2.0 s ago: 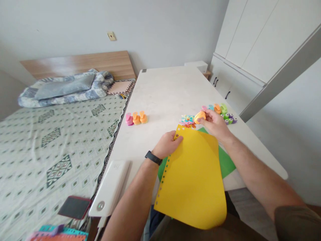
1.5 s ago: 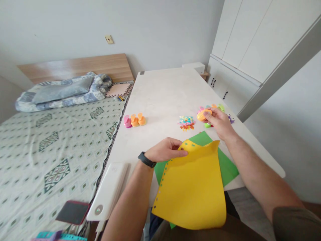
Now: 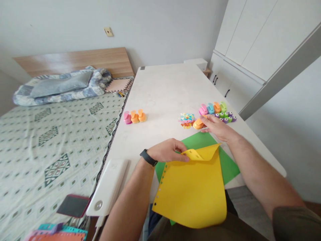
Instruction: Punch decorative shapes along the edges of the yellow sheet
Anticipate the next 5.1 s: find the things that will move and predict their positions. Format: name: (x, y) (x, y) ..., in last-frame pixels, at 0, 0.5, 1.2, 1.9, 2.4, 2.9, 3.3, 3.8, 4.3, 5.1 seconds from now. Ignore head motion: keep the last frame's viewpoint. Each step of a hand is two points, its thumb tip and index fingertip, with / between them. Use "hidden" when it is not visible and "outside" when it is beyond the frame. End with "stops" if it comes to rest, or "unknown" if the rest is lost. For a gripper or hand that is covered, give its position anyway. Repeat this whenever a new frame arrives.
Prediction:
yellow paper sheet: (192, 186) (191, 186) (191, 185) (186, 175) (187, 178) (185, 181) (184, 184) (184, 186) (183, 186) (184, 181)
orange craft punch: (199, 124) (199, 125) (195, 123) (200, 124) (199, 124) (194, 121) (167, 115) (150, 116) stops
left hand: (190, 161)/(191, 160) (189, 160)/(190, 158) (190, 160)/(188, 160) (186, 146)/(180, 149) (186, 149)/(178, 151) unknown
right hand: (200, 117)/(199, 121) (200, 119)/(199, 123) (198, 117)/(196, 120) (202, 116)/(199, 121) (200, 118)/(199, 122) (197, 115)/(194, 119) (163, 110)/(168, 110) (145, 115)/(150, 115) (141, 114)/(148, 115) (204, 94)/(207, 95)

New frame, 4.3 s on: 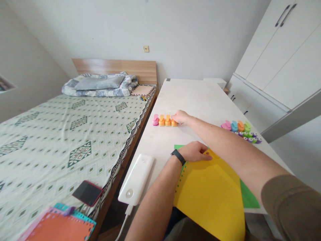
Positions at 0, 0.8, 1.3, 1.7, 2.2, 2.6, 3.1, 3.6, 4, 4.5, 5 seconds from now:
yellow paper sheet: (212, 193) (212, 189) (212, 186) (212, 186) (216, 185) (218, 185) (218, 182) (217, 182) (217, 183) (218, 183) (219, 186)
lime green craft punch: (247, 127) (247, 127) (248, 127) (257, 116) (228, 128) (225, 131) (223, 135) (223, 138) stops
left hand: (213, 159)/(203, 158) (214, 155)/(204, 156) (213, 152)/(204, 154) (212, 149)/(205, 152) (213, 146)/(208, 148) stops
right hand: (170, 118)/(175, 120) (230, 110)/(232, 111) (245, 123)/(247, 125) (254, 116)/(257, 118) (231, 127)/(227, 122) (229, 130)/(224, 127) (226, 134)/(221, 131) (225, 137)/(219, 135) (225, 137)/(220, 136) (224, 137)/(220, 135) (222, 138)/(218, 134)

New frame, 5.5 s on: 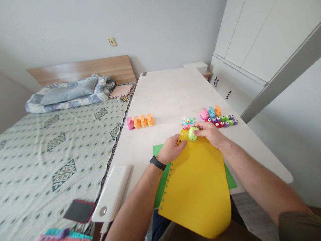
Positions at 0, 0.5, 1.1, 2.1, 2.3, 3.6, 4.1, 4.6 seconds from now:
yellow paper sheet: (196, 182) (195, 183) (195, 186) (195, 186) (195, 185) (195, 188) (195, 191) (195, 193)
lime green craft punch: (193, 134) (192, 134) (189, 136) (189, 135) (191, 133) (200, 122) (196, 127) (194, 129)
left hand: (187, 141)/(186, 143) (191, 141)/(185, 140) (191, 141)/(187, 136) (189, 143)/(185, 137) (187, 143)/(184, 140) (191, 150)/(186, 151) unknown
right hand: (193, 132)/(191, 128) (191, 133)/(189, 129) (188, 137)/(186, 134) (188, 136)/(186, 130) (191, 132)/(188, 128) (207, 114)/(200, 116) (201, 120)/(197, 127) (197, 123)/(194, 128)

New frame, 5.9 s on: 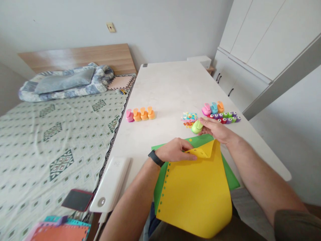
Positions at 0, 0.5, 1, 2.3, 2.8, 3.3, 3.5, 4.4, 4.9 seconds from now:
yellow paper sheet: (195, 189) (195, 189) (194, 189) (188, 193) (189, 191) (190, 189) (189, 189) (190, 188) (192, 183)
lime green craft punch: (197, 127) (196, 124) (194, 122) (127, 128) stops
orange craft punch: (221, 106) (221, 106) (221, 106) (221, 106) (221, 106) (221, 106) (221, 106) (221, 108) (224, 96)
left hand: (199, 160)/(195, 158) (198, 159)/(193, 158) (197, 159)/(192, 157) (190, 153)/(196, 132) unknown
right hand: (200, 119)/(196, 125) (200, 117)/(197, 122) (198, 116)/(195, 118) (122, 124)/(126, 123) (128, 116)/(133, 114) (144, 109)/(148, 107) (166, 103)/(168, 102) (218, 105)/(221, 106) (224, 93)/(226, 95)

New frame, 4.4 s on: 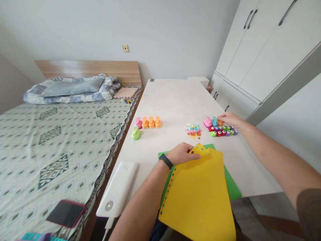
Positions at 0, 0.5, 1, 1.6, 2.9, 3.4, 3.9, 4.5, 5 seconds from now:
yellow paper sheet: (198, 191) (199, 187) (204, 179) (202, 179) (203, 180) (203, 182) stops
orange craft punch: (220, 121) (223, 111) (202, 128) (203, 131) (202, 135) (202, 138) stops
left hand: (202, 158)/(197, 159) (201, 150)/(196, 154) (197, 142)/(194, 144) (196, 142)/(193, 145) (195, 142)/(193, 145) (196, 143)/(193, 147) (198, 145)/(195, 147) stops
right hand: (218, 118)/(221, 120) (224, 108)/(226, 110) (205, 126)/(201, 124) (205, 128)/(202, 125) (203, 132)/(200, 132) (201, 132)/(200, 137) (203, 131)/(201, 136) stops

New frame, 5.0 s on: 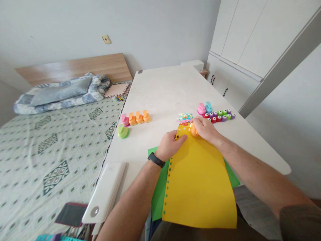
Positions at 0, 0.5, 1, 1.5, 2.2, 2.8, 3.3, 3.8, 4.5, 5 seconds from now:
yellow paper sheet: (197, 176) (197, 176) (197, 177) (198, 178) (199, 180) (199, 178) (198, 179) (197, 183) stops
orange craft punch: (194, 130) (194, 130) (194, 131) (194, 131) (194, 131) (196, 125) (200, 119) (194, 115) (195, 117) (192, 119)
left hand: (187, 136)/(186, 140) (187, 137)/(185, 140) (186, 136)/(185, 141) (188, 137)/(184, 141) (188, 137)/(184, 141) (187, 137)/(184, 140) (186, 137)/(183, 141) (188, 141)/(185, 146) (195, 150)/(182, 155) (195, 151)/(184, 155)
right hand: (195, 119)/(193, 127) (195, 119)/(194, 127) (195, 119)/(191, 125) (195, 118)/(192, 125) (194, 119)/(192, 125) (197, 116)/(194, 122) (204, 108)/(200, 113) (196, 108)/(194, 110) (197, 108)/(196, 111) (194, 110)/(193, 114)

